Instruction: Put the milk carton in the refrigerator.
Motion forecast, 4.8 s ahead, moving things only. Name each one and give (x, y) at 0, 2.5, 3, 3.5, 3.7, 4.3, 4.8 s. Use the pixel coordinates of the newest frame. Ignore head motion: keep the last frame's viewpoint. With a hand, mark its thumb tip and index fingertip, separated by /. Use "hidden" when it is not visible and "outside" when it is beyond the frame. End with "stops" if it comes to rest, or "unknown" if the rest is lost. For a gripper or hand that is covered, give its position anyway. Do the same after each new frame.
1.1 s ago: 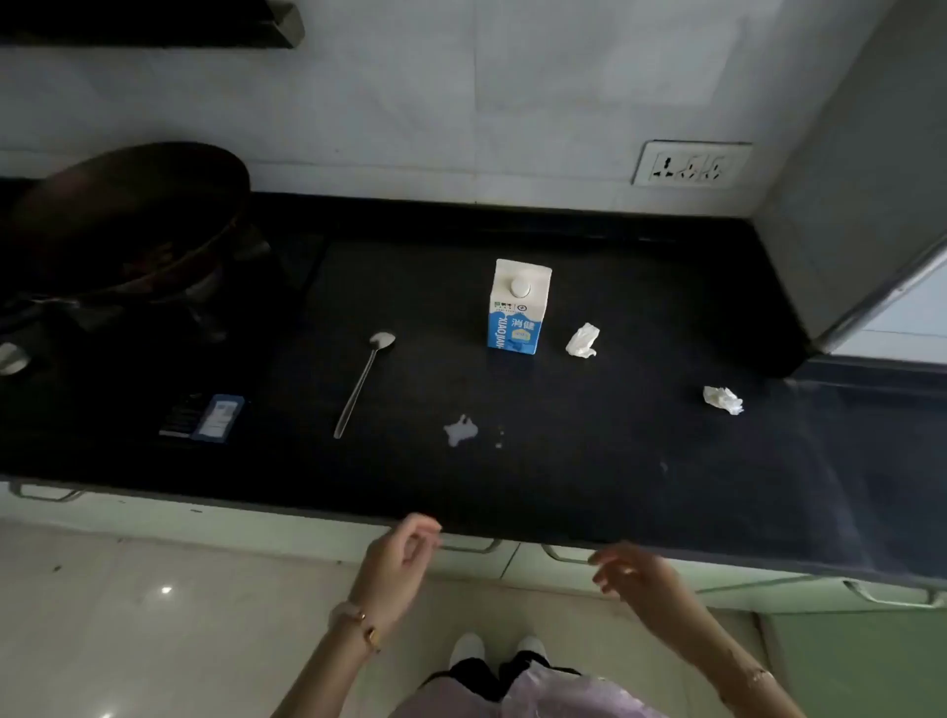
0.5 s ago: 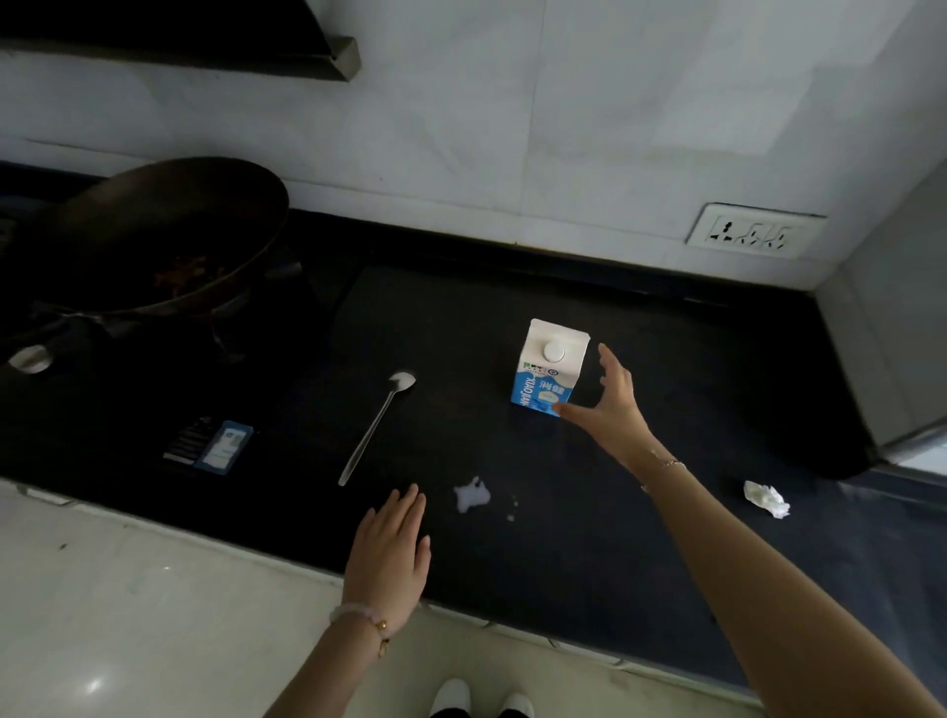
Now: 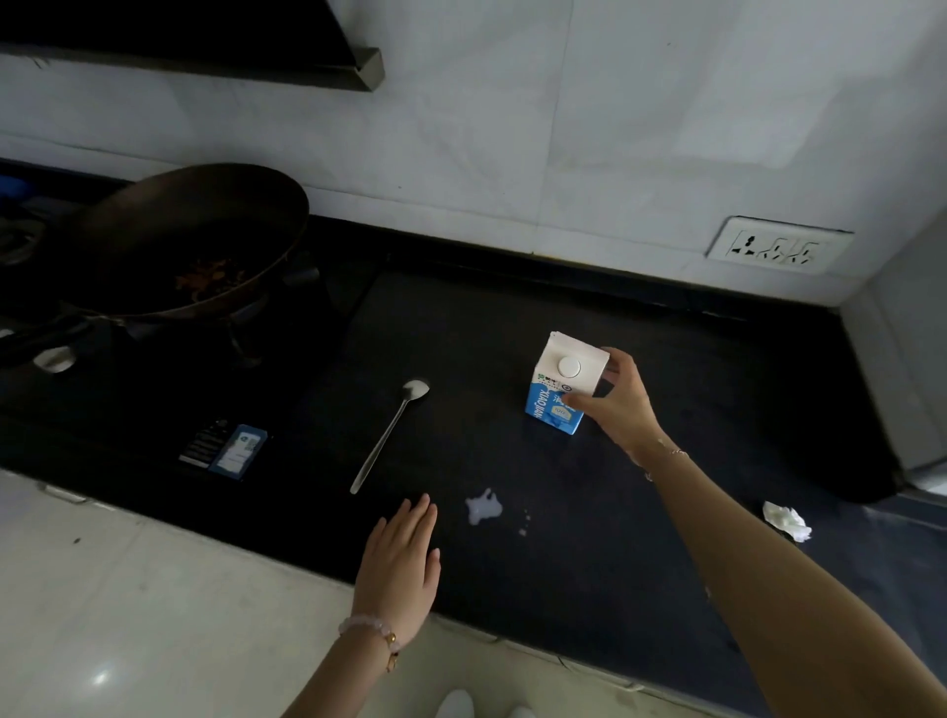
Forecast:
left hand: (439, 546)/(435, 501) outside unknown

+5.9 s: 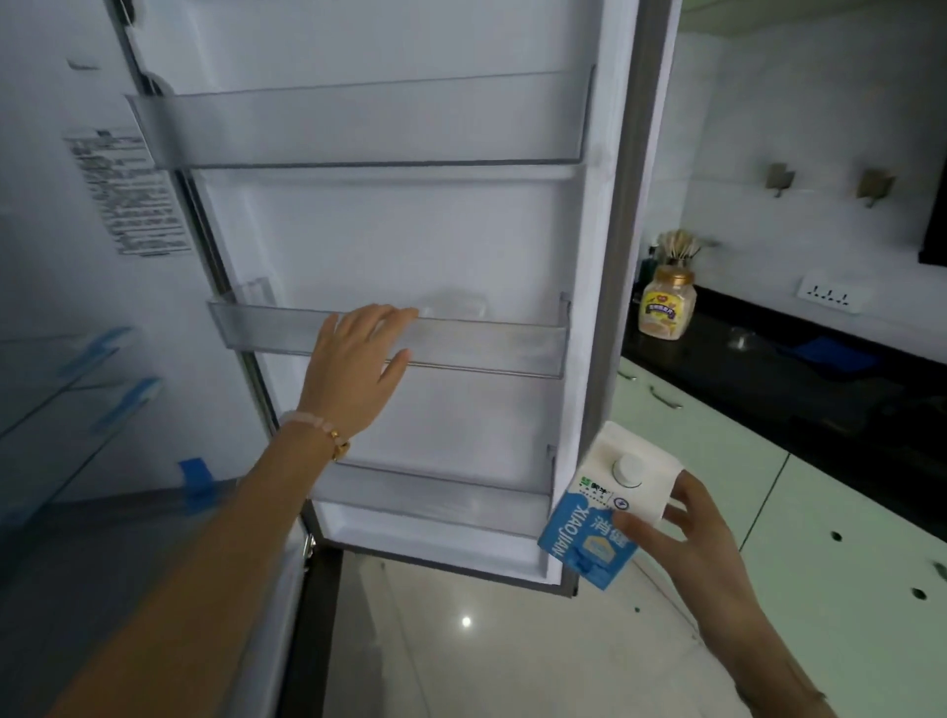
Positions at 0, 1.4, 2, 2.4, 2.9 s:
blue and white milk carton: (608, 503) (461, 424) stops
grey upper refrigerator door: (407, 281) (422, 265) (422, 265) (436, 279) (439, 323)
left hand: (404, 346)/(410, 313) (378, 314)/(380, 297) (381, 312)/(377, 304) (362, 319)/(363, 308) (431, 545)/(432, 512)
right hand: (619, 513)/(646, 467) (471, 437)/(480, 395) (637, 338)/(631, 329) (604, 327)/(584, 330) (614, 422)/(588, 433)

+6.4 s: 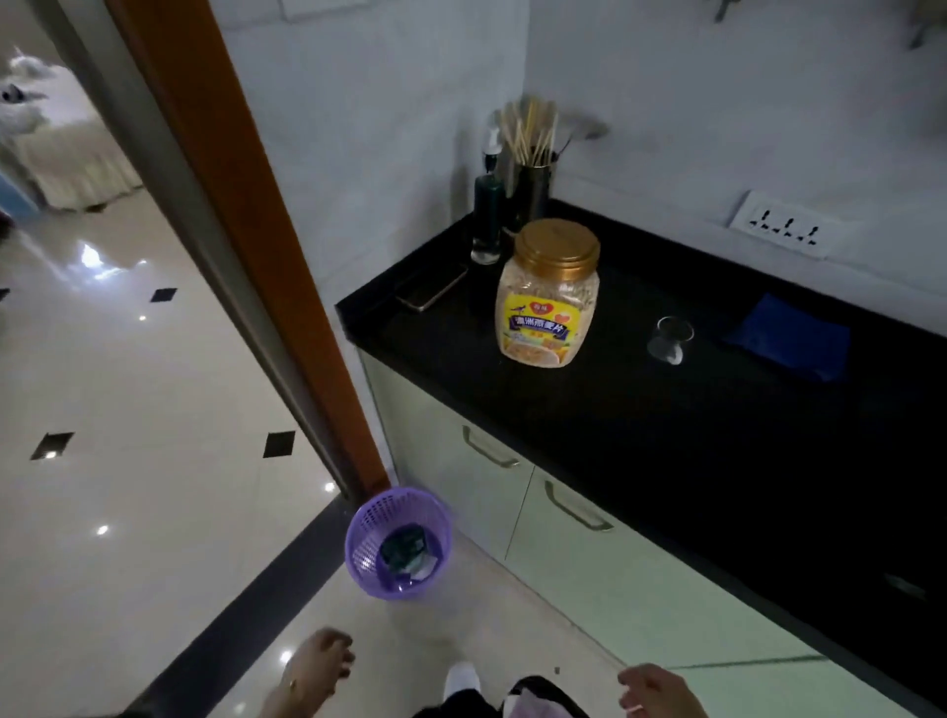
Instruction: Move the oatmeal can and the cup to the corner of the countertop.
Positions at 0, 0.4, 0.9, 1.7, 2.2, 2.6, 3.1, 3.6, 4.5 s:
oatmeal jar with gold lid: (546, 296) (546, 296) (546, 296) (546, 300) (579, 305) (695, 370) outside outside hidden
small clear glass cup: (670, 340) (670, 340) (667, 340) (671, 354) (731, 367) outside outside hidden hidden

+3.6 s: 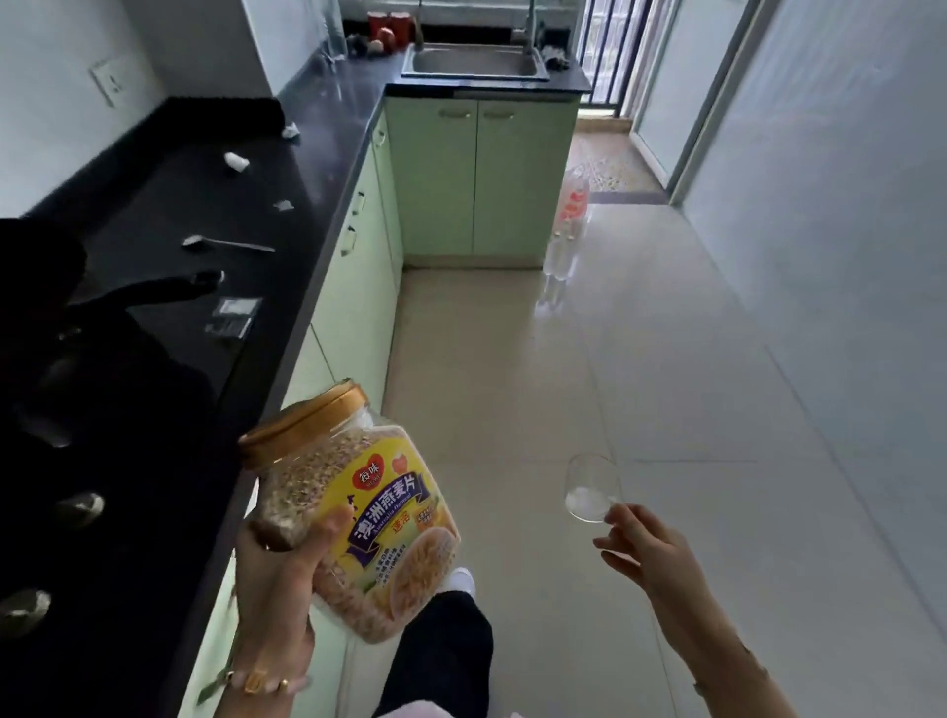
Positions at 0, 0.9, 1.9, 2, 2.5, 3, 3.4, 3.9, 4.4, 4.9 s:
oatmeal jar with gold lid: (355, 509) (433, 159) (272, 64) (258, 66) (191, 53) (164, 71) (160, 64) (144, 85) stops
small clear glass cup: (592, 487) (533, 139) (315, 65) (294, 65) (228, 73) (209, 91) (208, 98) (193, 106) (184, 108) (186, 111)
left hand: (352, 533)/(309, 478) (442, 132)/(399, 163) (288, 43)/(239, 84) (274, 44)/(225, 90) (206, 36)/(160, 76) (182, 62)/(130, 86) (178, 63)/(127, 76) (172, 103)/(119, 93) (165, 109)/(113, 108) (185, 128)/(175, 128)
right hand: (615, 509)/(601, 525) (546, 153)/(542, 158) (329, 70)/(329, 74) (308, 69)/(310, 74) (239, 76)/(243, 81) (225, 98)/(226, 98) (224, 107)/(224, 106) (211, 114)/(209, 118) (204, 115)/(198, 122) (236, 103)/(232, 104)

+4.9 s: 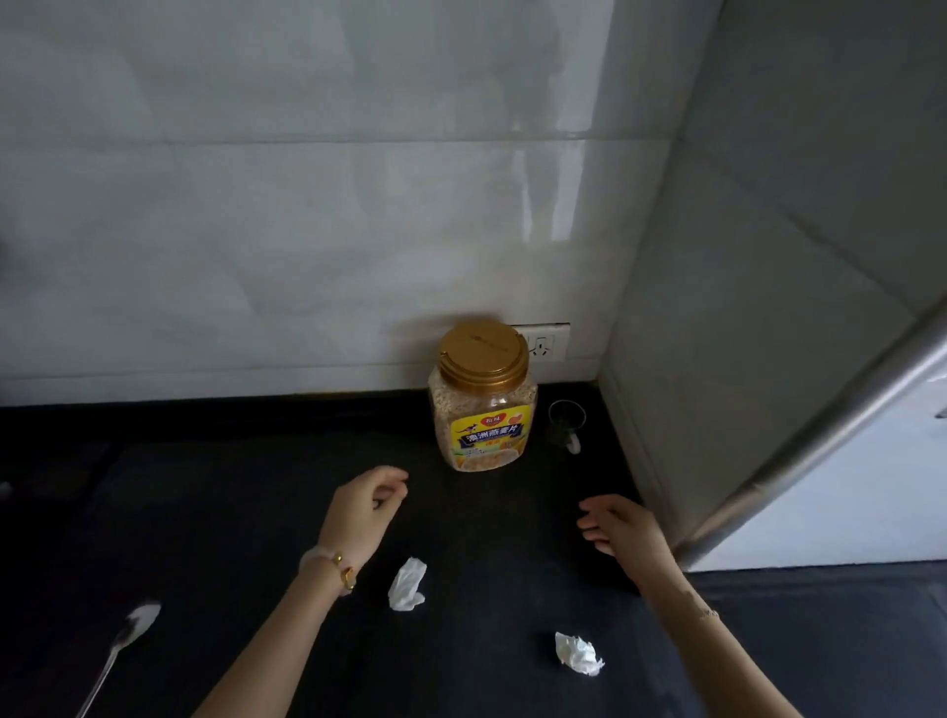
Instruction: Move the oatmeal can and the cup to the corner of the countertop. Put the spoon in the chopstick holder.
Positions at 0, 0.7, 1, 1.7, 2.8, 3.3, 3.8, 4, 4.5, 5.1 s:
long thin metal spoon: (114, 656) (114, 656) (114, 656) (121, 683) hidden hidden hidden hidden hidden hidden
left hand: (404, 493)/(409, 475) outside outside outside unknown
right hand: (594, 510)/(578, 510) outside outside outside outside unknown

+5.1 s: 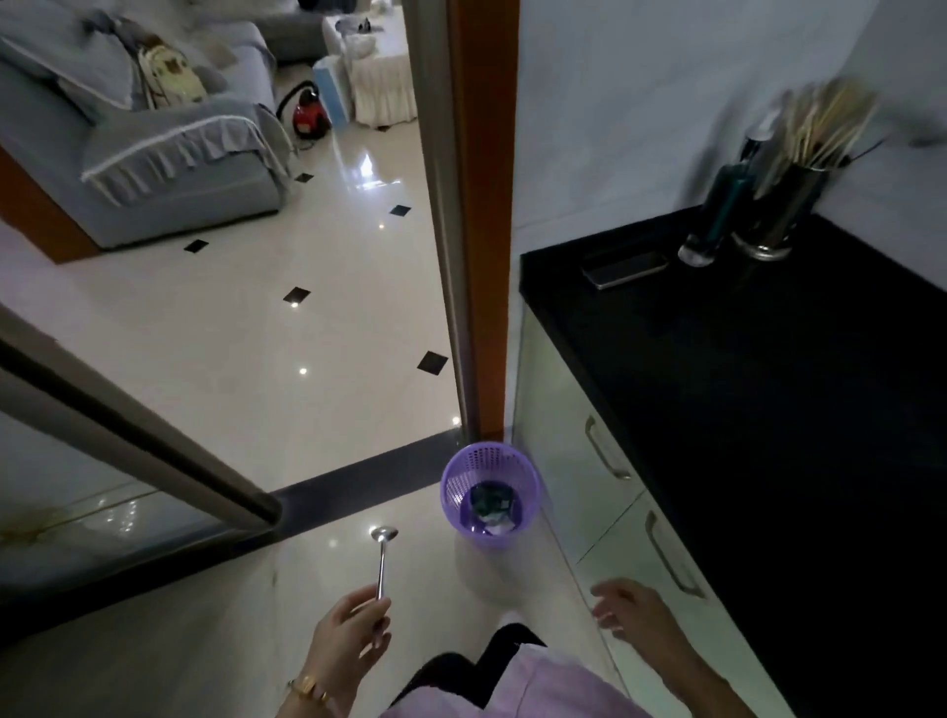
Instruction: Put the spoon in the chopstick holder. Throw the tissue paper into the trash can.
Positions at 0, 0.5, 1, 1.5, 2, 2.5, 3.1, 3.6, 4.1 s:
long thin metal spoon: hidden (566, 302) (747, 191) (831, 150) (863, 88) (846, 138) (844, 145) (833, 154) (833, 154)

